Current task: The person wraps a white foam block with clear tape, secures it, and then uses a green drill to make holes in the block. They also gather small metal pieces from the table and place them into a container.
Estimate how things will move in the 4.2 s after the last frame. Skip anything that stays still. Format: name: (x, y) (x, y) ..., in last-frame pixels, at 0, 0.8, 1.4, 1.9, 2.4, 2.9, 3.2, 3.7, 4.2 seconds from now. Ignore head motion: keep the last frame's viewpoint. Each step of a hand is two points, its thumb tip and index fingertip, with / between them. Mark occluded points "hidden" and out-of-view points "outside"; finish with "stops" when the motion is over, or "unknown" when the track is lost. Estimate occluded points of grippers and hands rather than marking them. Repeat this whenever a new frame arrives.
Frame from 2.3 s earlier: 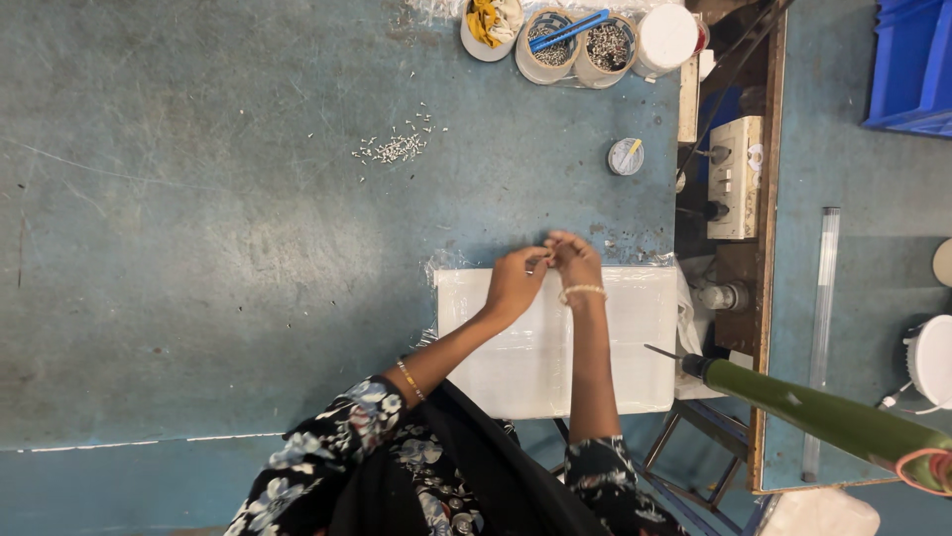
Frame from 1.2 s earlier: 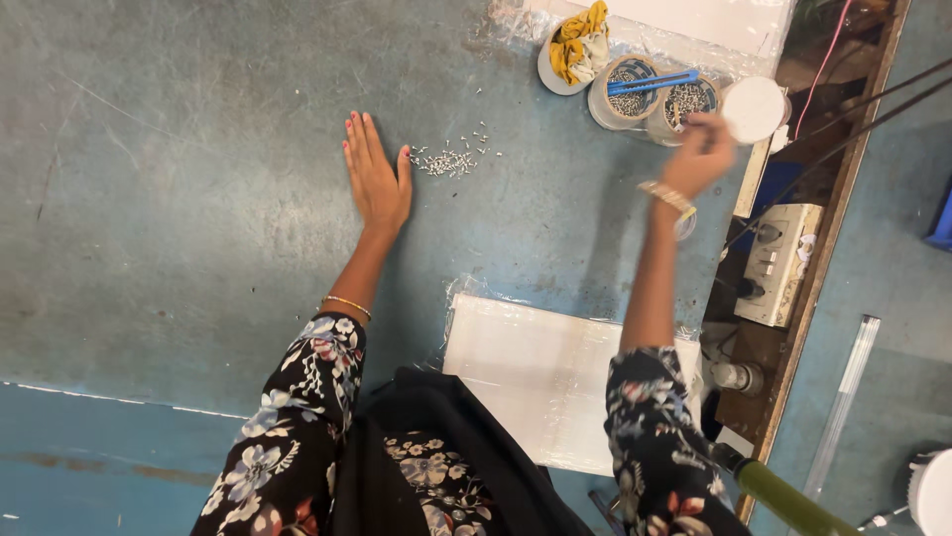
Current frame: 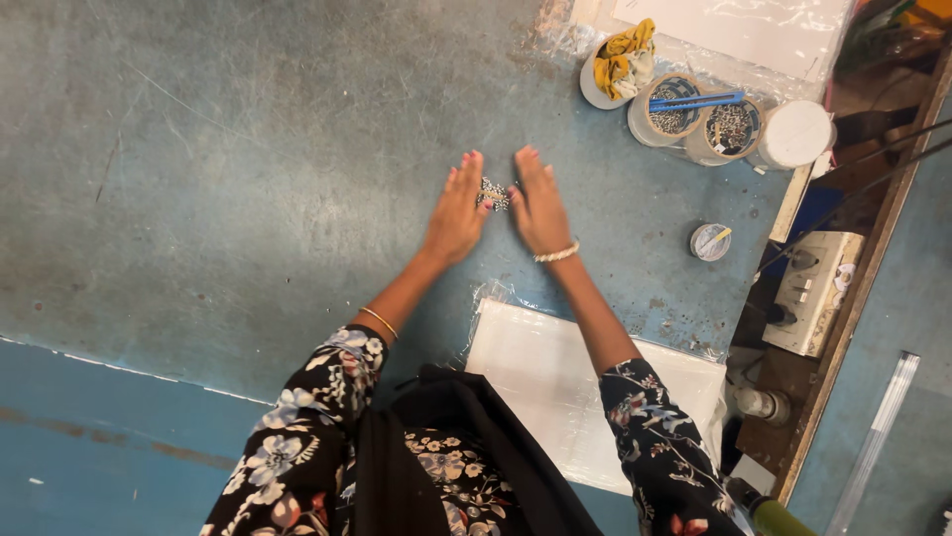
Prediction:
bunch of small metal screws: (494, 195) (495, 199) (486, 209) (479, 216) (478, 212) (442, 225) (421, 233) (391, 243) (413, 246)
left hand: (488, 200)/(477, 157) (393, 167)/(381, 134) (459, 209)/(486, 174) (472, 237)/(483, 192) (470, 215)/(480, 194) (451, 203)/(462, 208) (425, 211)/(420, 218) (393, 220)/(387, 230) (414, 225)/(412, 231)
right hand: (517, 188)/(524, 153) (381, 331)/(377, 320) (488, 203)/(481, 187) (486, 236)/(490, 191) (481, 221)/(484, 198) (452, 232)/(446, 220) (470, 217)/(469, 199) (465, 237)/(448, 216) (495, 255)/(485, 235)

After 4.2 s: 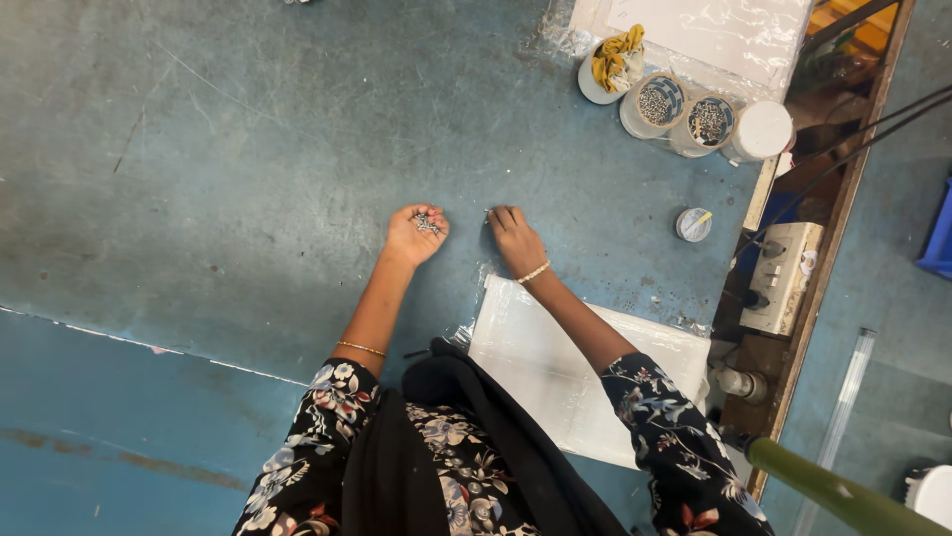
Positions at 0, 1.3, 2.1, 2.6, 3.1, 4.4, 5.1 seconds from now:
bunch of small metal screws: (424, 223) (402, 226) (448, 248) (416, 263) (385, 282) (407, 268) (425, 272)
left hand: (422, 207)/(420, 212) (401, 210)/(403, 210) (442, 229)/(459, 227) (413, 241)/(416, 241) (380, 260)/(386, 260) (404, 240)/(409, 241) (423, 246)/(431, 248)
right hand: (501, 233)/(491, 214) (490, 244)/(473, 221) (485, 226)/(485, 221) (493, 248)/(499, 228) (478, 257)/(478, 252) (476, 219)/(473, 209) (450, 292)/(449, 285)

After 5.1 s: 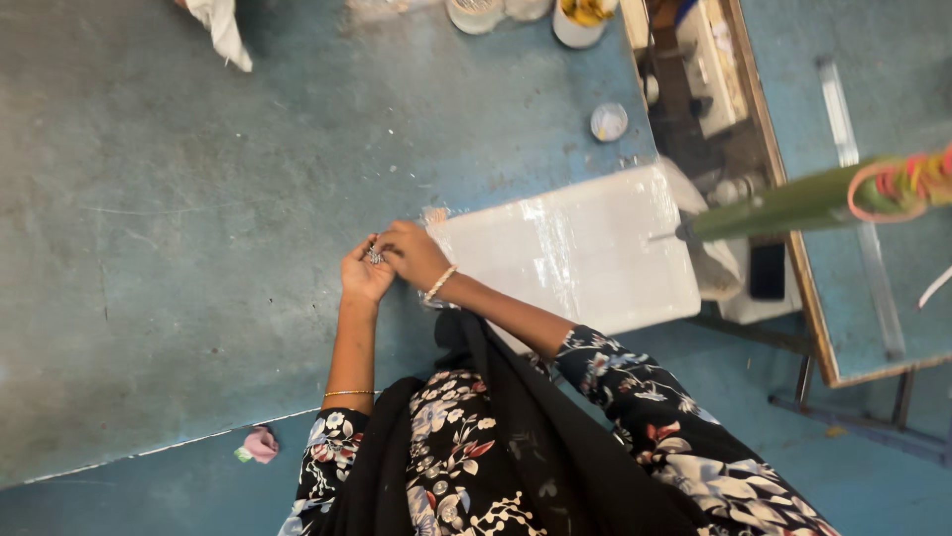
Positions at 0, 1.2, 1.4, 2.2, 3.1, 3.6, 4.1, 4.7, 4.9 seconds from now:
bunch of small metal screws: (373, 256) (488, 364) (479, 326) (469, 278) (487, 296) (583, 382) (580, 429) (399, 315) (390, 295)
small clear plastic bag: hidden hidden hidden hidden hidden (608, 391) (598, 403) (398, 253) (398, 253)
left hand: (368, 239)/(374, 236) (499, 347)/(506, 346) (496, 304)/(502, 301) (488, 260)/(485, 235) (488, 272)/(490, 284) (606, 395)/(609, 396) (614, 436)/(611, 433) (396, 291)/(399, 303) (386, 273)/(389, 283)
right hand: (387, 255)/(382, 249) (606, 443)/(603, 444) (592, 360)/(593, 353) (606, 274)/(599, 269) (611, 283)/(611, 275) (627, 416)/(630, 419) (627, 442)/(627, 451) (505, 283)/(502, 263) (506, 280)/(498, 266)

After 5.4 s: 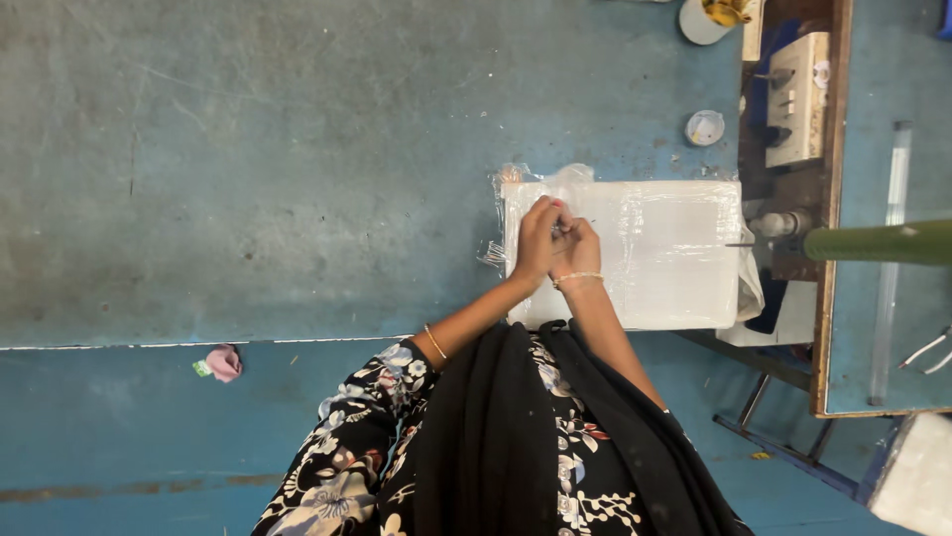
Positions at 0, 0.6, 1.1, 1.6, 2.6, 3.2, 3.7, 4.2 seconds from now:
small clear plastic bag: (570, 179) (579, 189) (528, 203) (537, 216) (544, 217) (567, 212) (577, 217) (569, 218)
left hand: (556, 209)/(564, 216) (576, 225)/(576, 221) (536, 207)/(532, 213) (541, 227)/(534, 230) (530, 218)/(526, 207) (552, 231)/(554, 204) (555, 209)/(550, 201) (555, 212)/(552, 202)
right hand: (568, 221)/(562, 213) (562, 211)/(543, 205) (574, 220)/(558, 223) (565, 216)/(549, 216) (564, 219)/(557, 214) (587, 213)/(586, 204) (600, 218)/(601, 212) (583, 223)/(587, 216)

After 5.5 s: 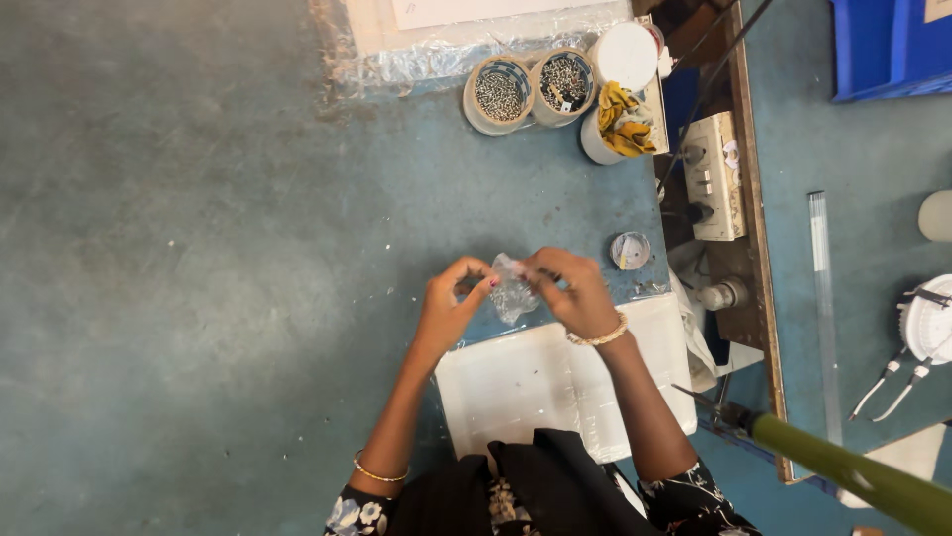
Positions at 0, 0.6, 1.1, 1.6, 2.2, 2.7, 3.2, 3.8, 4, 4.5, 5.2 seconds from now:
bunch of small metal screws: (513, 298) (770, 98) hidden hidden hidden hidden hidden hidden hidden hidden hidden
small clear plastic bag: (512, 289) (800, 100) hidden hidden hidden hidden hidden hidden hidden hidden hidden
green electric screwdriver: (848, 471) (848, 471) (848, 471) (848, 471) (872, 462) outside outside outside (915, 533) (910, 461) (891, 422)
left hand: (495, 278)/(495, 269) (511, 295)/(517, 289) (502, 321)/(508, 313) (520, 369)/(524, 355) (527, 395)/(525, 392) (622, 433)/(613, 420) (632, 449)/(635, 426) (643, 445)/(651, 418) (644, 437)/(654, 409) (649, 410)/(660, 379) (653, 387)/(662, 360)
right hand: (532, 271)/(526, 268) (832, 94)/(837, 96) (700, 10)/(698, 9) unknown

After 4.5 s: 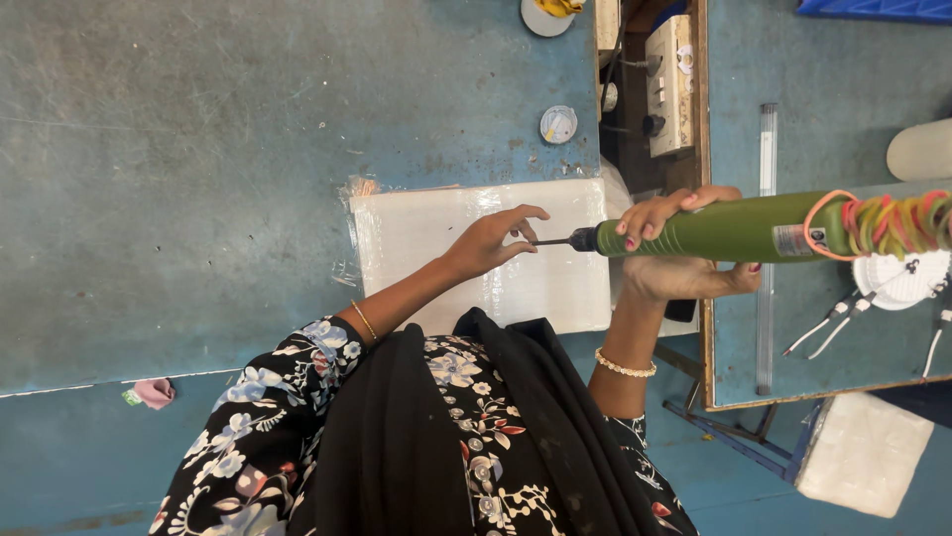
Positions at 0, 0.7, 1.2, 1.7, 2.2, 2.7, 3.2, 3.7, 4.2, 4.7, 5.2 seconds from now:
green electric screwdriver: (714, 231) (711, 210) (709, 208) (721, 213) (731, 224) (716, 214) (715, 212) (719, 215) (725, 207) (747, 188) (756, 155)
black bottle: hidden hidden hidden hidden (311, 14) (201, 229) stops
small round tin with yellow strip: (558, 125) (558, 125) (558, 125) (558, 125) (558, 125) (558, 125) (558, 125) (556, 128) (557, 143) (567, 161) (577, 161)
left hand: (534, 252)/(544, 216) (542, 232)/(551, 202) (543, 232)/(548, 194) unknown
right hand: (764, 263)/(695, 206) (759, 234)/(691, 183) (759, 232)/(689, 184) (771, 237)/(698, 188) (771, 253)/(699, 199) (770, 240)/(692, 191) (773, 235)/(691, 189) (782, 244)/(694, 193) (794, 237)/(703, 185) (796, 208)/(727, 157) (800, 184)/(740, 127)

